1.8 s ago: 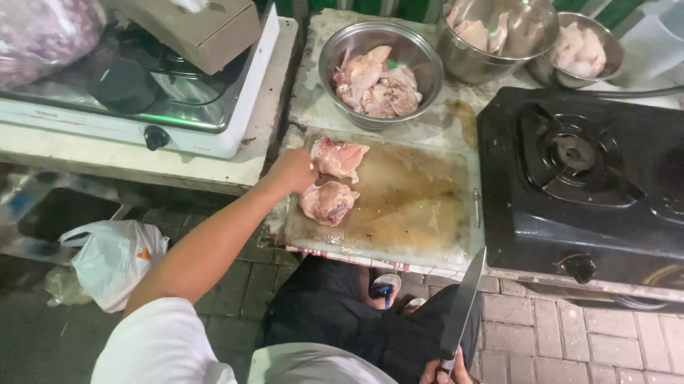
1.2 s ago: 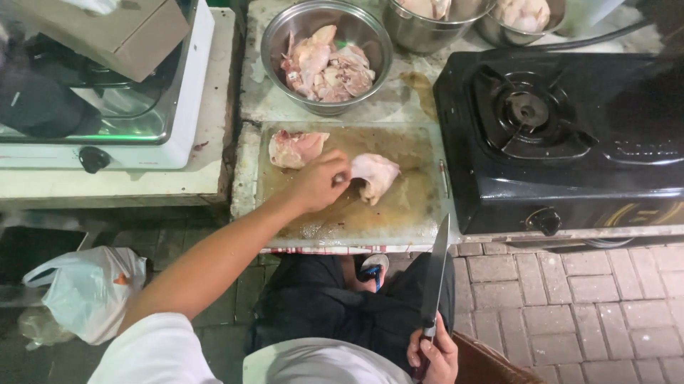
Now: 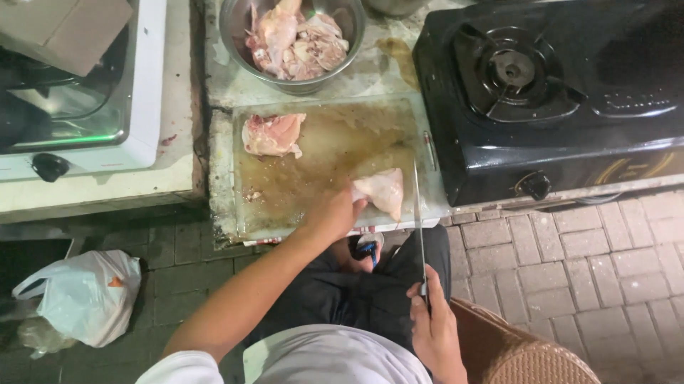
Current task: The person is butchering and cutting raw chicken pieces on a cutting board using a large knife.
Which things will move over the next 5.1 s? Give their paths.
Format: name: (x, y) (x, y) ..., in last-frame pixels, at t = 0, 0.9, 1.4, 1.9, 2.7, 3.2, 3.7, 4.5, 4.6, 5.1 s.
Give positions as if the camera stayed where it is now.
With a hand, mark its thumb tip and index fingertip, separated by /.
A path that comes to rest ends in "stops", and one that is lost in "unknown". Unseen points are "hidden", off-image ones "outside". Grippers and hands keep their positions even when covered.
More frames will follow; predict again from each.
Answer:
large knife with brown handle: (421, 243) (426, 241) (428, 229) (417, 199) (375, 186) (399, 205) (406, 210) (368, 202) (366, 199) (372, 209)
raw chicken leg piece: (382, 192) (362, 177) (359, 187) (368, 170) (345, 185) (365, 193) (382, 184) (358, 171) (358, 168) (352, 171)
left hand: (363, 202)/(347, 188) (365, 156)/(347, 162) (377, 163)/(346, 172) (371, 165)/(355, 181) (339, 169)/(317, 167) (383, 196)/(358, 185) (391, 160)/(368, 153) (337, 189)/(335, 184) (344, 189)/(337, 185) (343, 188)/(329, 195)
right hand: (419, 301)/(426, 269) (452, 299)/(448, 265) (465, 292)/(459, 256) (457, 253)/(446, 215) (388, 204)/(384, 199) (412, 230)/(406, 219) (413, 238)/(411, 221) (382, 239)/(381, 224) (379, 237)/(378, 223) (388, 253)/(399, 263)

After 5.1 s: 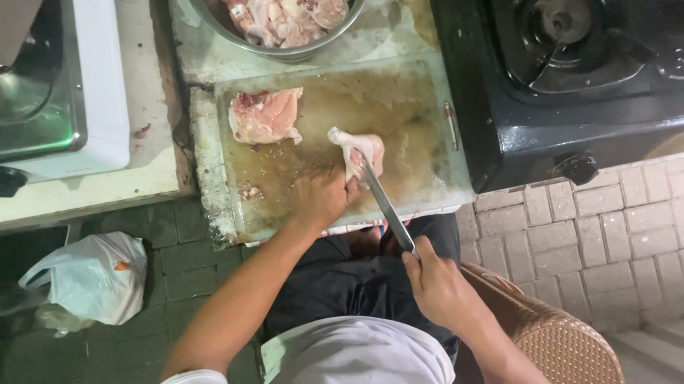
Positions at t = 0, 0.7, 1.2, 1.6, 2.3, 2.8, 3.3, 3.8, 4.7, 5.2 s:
large knife with brown handle: (388, 210) (366, 166) (352, 175) (355, 192) (402, 289) (336, 184) (287, 167) stops
raw chicken leg piece: (360, 155) (354, 150) (348, 154) (346, 146) (323, 147) (340, 142) (331, 142) (341, 123) outside outside
left hand: (352, 178)/(336, 186) (359, 181)/(340, 189) (358, 182)/(341, 188) (362, 181)/(340, 188) (297, 168)/(279, 185) (332, 145)/(321, 141) (319, 149)/(314, 143) (336, 141)/(332, 122) outside outside
right hand: (407, 257)/(419, 266) (390, 224)/(398, 224) (378, 214)/(390, 216) (368, 199)/(380, 197) (440, 260)/(450, 267) (401, 171)/(414, 154) (358, 149)/(361, 131) (353, 117)/(354, 109) (380, 160)/(391, 124) (444, 199)/(442, 198)

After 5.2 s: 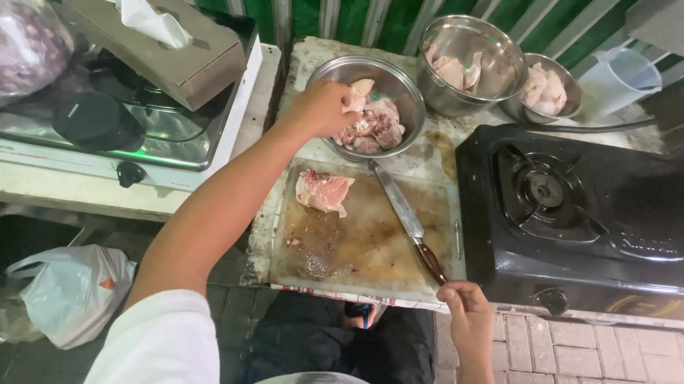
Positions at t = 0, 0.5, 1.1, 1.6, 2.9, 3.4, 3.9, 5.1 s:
large knife with brown handle: (408, 222) (408, 222) (403, 234) (392, 266) (354, 224) (359, 236) (408, 348) (373, 276)
raw chicken leg piece: (369, 119) (366, 135) stops
pink raw chicken thigh piece: (323, 192) (330, 193) (337, 237) (334, 244) (343, 245) (345, 248) (335, 244) (334, 243)
left hand: (357, 116)/(345, 112) (326, 212)/(321, 180) (348, 223)/(341, 223) (331, 238)/(343, 215) (334, 232)/(334, 221) (332, 229)/(332, 219) (314, 226)/(313, 216) (331, 260)/(326, 235)
right hand: (447, 289)/(445, 289) (396, 269)/(401, 264) (418, 268)/(427, 249) (398, 319)/(402, 312) (362, 328)/(364, 293) (354, 330)/(362, 293) outside/(416, 376) (384, 345)/(392, 299)

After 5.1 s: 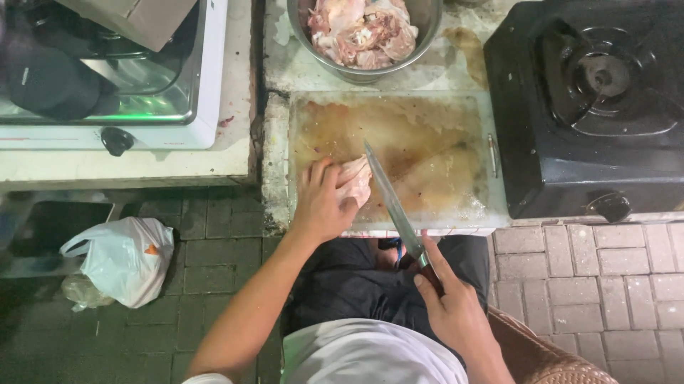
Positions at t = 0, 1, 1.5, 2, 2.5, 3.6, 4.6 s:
large knife with brown handle: (400, 219) (355, 166) (383, 210) (387, 223) (358, 216) (351, 183) (458, 213)
left hand: (353, 199)/(343, 173) (359, 187)/(357, 179) (350, 194)/(350, 184) (327, 207)/(330, 180) (326, 192)/(320, 181) (317, 186)/(317, 181) (394, 222)/(402, 207)
right hand: (422, 280)/(426, 232) (392, 231)/(383, 196) (419, 264)/(409, 227) (425, 289)/(420, 244) (400, 287)/(392, 243) (382, 243)/(381, 214) (472, 283)/(483, 246)

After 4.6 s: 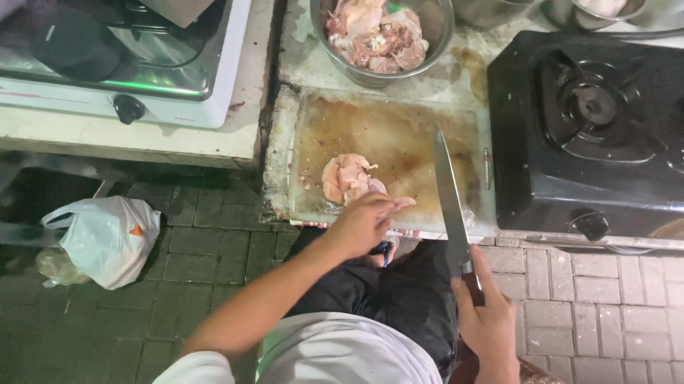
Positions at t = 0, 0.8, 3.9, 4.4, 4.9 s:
large knife with brown handle: (453, 213) (407, 261) (413, 154) stops
pink raw chicken thigh piece: (354, 180) (367, 191) (408, 16) stops
left hand: (391, 219)/(400, 206) (365, 199)/(360, 188) unknown
right hand: (460, 284)/(473, 249) (426, 331)/(426, 293) (330, 213)/(280, 198) (305, 225)/(269, 209) (474, 327)/(500, 324)

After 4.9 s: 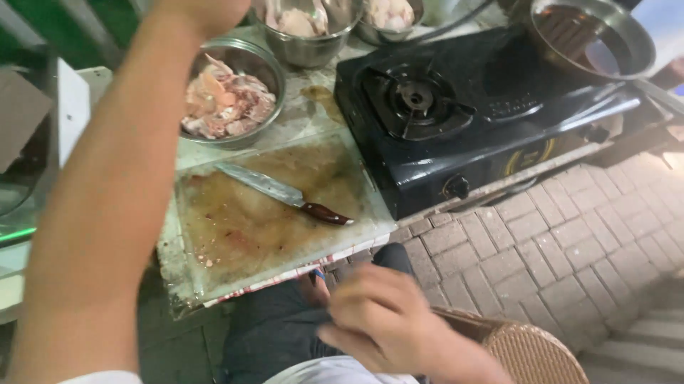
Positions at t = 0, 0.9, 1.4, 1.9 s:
left hand: (250, 14)/(245, 17) (253, 145)/(245, 146) (305, 105)/(302, 104) (198, 214)/(202, 219)
right hand: (312, 347)/(335, 332) (376, 318)/(384, 314) (339, 280)/(344, 283) unknown

